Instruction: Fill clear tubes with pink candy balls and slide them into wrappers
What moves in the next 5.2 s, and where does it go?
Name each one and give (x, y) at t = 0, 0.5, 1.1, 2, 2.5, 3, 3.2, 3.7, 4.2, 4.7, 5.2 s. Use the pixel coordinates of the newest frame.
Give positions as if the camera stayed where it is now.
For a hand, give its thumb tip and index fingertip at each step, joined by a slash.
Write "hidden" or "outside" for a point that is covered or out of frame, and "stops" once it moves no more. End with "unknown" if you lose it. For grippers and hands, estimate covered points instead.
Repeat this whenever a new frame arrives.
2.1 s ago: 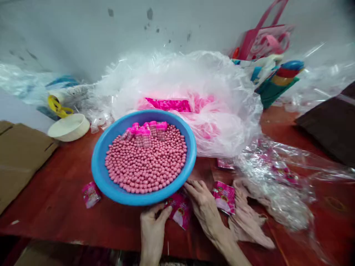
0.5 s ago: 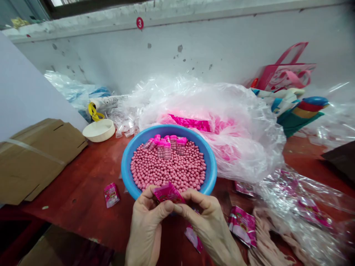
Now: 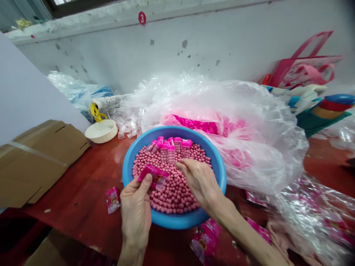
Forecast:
pink printed wrapper sleeve: (154, 177) (148, 171) (159, 173) (177, 164) (179, 168) (177, 170) (180, 169) (178, 167) (175, 164) (170, 168) (169, 171)
clear candy tube with pink cap: (171, 153) (170, 150) (181, 185) (186, 191) (187, 193) (185, 192) (187, 191) (186, 189) (184, 186) stops
left hand: (153, 173)/(150, 172) (146, 163)/(144, 165) (156, 164)/(158, 162) (184, 169)/(182, 167) (183, 172)/(184, 168) (185, 174)/(190, 174) (187, 176)/(192, 176) (183, 174)/(190, 170) (178, 172)/(181, 171) (176, 170)/(182, 170) (179, 170)/(186, 170)
right hand: (177, 164)/(177, 172) (168, 156)/(170, 151) (184, 190)/(178, 174) (189, 195)/(180, 188) (190, 196)/(180, 188) (188, 195)/(182, 177) (189, 194)/(180, 185) (190, 190)/(182, 183) (184, 198)/(184, 177) (181, 194)/(176, 185) (182, 200)/(179, 182)

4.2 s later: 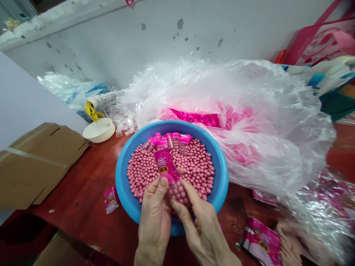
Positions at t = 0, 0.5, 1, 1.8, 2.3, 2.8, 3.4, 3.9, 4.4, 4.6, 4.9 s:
pink printed wrapper sleeve: (166, 166) (161, 170) (158, 173) (173, 173) (176, 179) (89, 215) hidden hidden hidden hidden hidden
clear candy tube with pink cap: (177, 189) (176, 188) (175, 189) (183, 188) (184, 193) (98, 223) hidden hidden hidden hidden hidden
pink printed wrapper sleeve: hidden hidden hidden (204, 252) (204, 252) (204, 252) (201, 253) (224, 265) hidden hidden (175, 221)
left hand: (169, 174)/(173, 172) (166, 172)/(175, 171) (170, 172)/(179, 171) (178, 177)/(182, 190) (178, 184)/(189, 193) (109, 217)/(105, 219) (133, 225)/(127, 219) (220, 260)/outside (211, 232)/(208, 241) (188, 204)/(182, 207) (171, 190)/(166, 191)
right hand: (177, 202)/(178, 178) (174, 197)/(170, 187) (176, 204)/(173, 183) (174, 190)/(178, 200) (174, 200)/(178, 198) (220, 238)/(221, 228) (212, 236)/(209, 231) outside/(228, 253) (214, 252)/(201, 252) (203, 225)/(194, 243) (181, 205)/(184, 216)

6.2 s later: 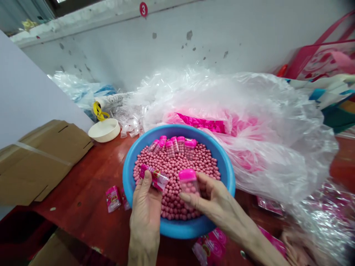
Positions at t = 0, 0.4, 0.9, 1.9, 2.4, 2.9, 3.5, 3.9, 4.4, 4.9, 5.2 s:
pink printed wrapper sleeve: (154, 177) (156, 178) (160, 174) (168, 173) (173, 173) (174, 179) (175, 174) (177, 174) (170, 172) (182, 177) (174, 167)
clear candy tube with pink cap: (190, 186) (177, 196) (178, 193) (179, 194) (182, 194) (183, 196) (181, 195) (186, 199) (176, 195) (186, 203) (183, 192)
left hand: (150, 172)/(148, 168) (151, 169)/(155, 168) (166, 174)/(164, 172) (176, 177)/(173, 171) (181, 181)/(189, 181) (182, 183)/(186, 184) (177, 181)/(188, 189) (183, 191)/(191, 199) (174, 178)/(182, 183) (181, 196)/(190, 195) (179, 181)/(187, 181)
right hand: (180, 188)/(184, 187) (166, 203)/(170, 198) (175, 197)/(176, 189) (179, 200)/(174, 194) (181, 202)/(179, 209) (180, 202)/(179, 209) (177, 204)/(181, 214) (183, 204)/(183, 221) (174, 199)/(173, 208) (177, 207)/(170, 208) (182, 197)/(177, 201)

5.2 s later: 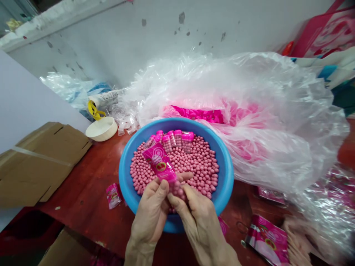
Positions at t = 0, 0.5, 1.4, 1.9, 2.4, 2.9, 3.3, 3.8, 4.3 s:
pink printed wrapper sleeve: (160, 163) (174, 164) (164, 157) (167, 165) (157, 171) (153, 172) (155, 170) (157, 168) (162, 169)
clear candy tube with pink cap: (176, 188) (176, 188) (168, 177) (178, 184) (169, 192) (167, 192) (173, 191) (174, 187) (175, 188)
left hand: (171, 177)/(181, 176) (178, 180)/(183, 182) (169, 172)/(171, 173) (169, 173)/(174, 172) (156, 168)/(172, 170) (153, 170)/(169, 169) (165, 170)/(179, 171) (162, 170)/(178, 166) (169, 174)/(184, 182)
right hand: (175, 193)/(172, 196) (180, 166)/(174, 187) (176, 187)/(172, 178) (179, 189)/(174, 187) (171, 198)/(163, 181) (169, 198)/(161, 180) (173, 196)/(166, 193) (172, 192)/(165, 190) (174, 193)/(165, 182)

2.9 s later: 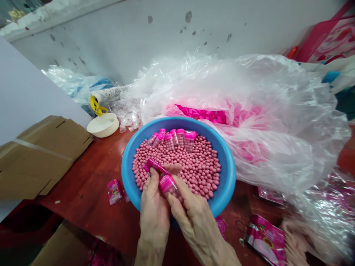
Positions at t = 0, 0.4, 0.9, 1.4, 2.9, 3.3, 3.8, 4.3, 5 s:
pink printed wrapper sleeve: (156, 168) (160, 166) (161, 164) (167, 165) (153, 177) (154, 169) (158, 170) (165, 174) (176, 193)
clear candy tube with pink cap: (170, 188) (177, 188) (177, 184) (179, 184) (174, 191) (175, 195) (180, 179) (194, 186) (187, 175)
left hand: (157, 167)/(172, 166) (170, 167)/(183, 168) (166, 166)/(182, 163) (174, 171)/(189, 179) (163, 173)/(165, 187) (160, 164)/(171, 166) (163, 166)/(171, 163) (152, 165)/(167, 160) (180, 185)/(178, 179)
right hand: (173, 194)/(165, 176) (176, 192)/(169, 189) (176, 188)/(168, 186) (178, 189)/(169, 179) (176, 198)/(166, 183) (176, 198)/(167, 190) (180, 178)/(180, 163) (180, 174)/(174, 170) (193, 186)/(183, 180)

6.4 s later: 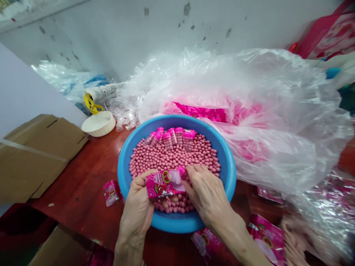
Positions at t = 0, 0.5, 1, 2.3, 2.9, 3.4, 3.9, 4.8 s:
pink printed wrapper sleeve: (165, 183) (167, 186) (165, 187) (172, 178) (189, 179) (185, 166) (180, 164) (178, 163)
clear candy tube with pink cap: (184, 174) (196, 176) (196, 182) (201, 190) (207, 208) (198, 195) (193, 190) (190, 187)
left hand: (168, 178)/(166, 175) (169, 182)/(167, 173) (170, 184)/(167, 174) (169, 185)/(180, 172) (189, 189)/(191, 184) (190, 175)/(195, 180) (192, 178)/(193, 179) (175, 171)/(194, 167)
right hand: (187, 177)/(185, 176) (189, 181)/(194, 173) (191, 188)/(193, 180) (190, 194)/(189, 180) (196, 207)/(193, 197) (192, 201)/(192, 186) (189, 195)/(185, 184) (188, 188)/(183, 185)

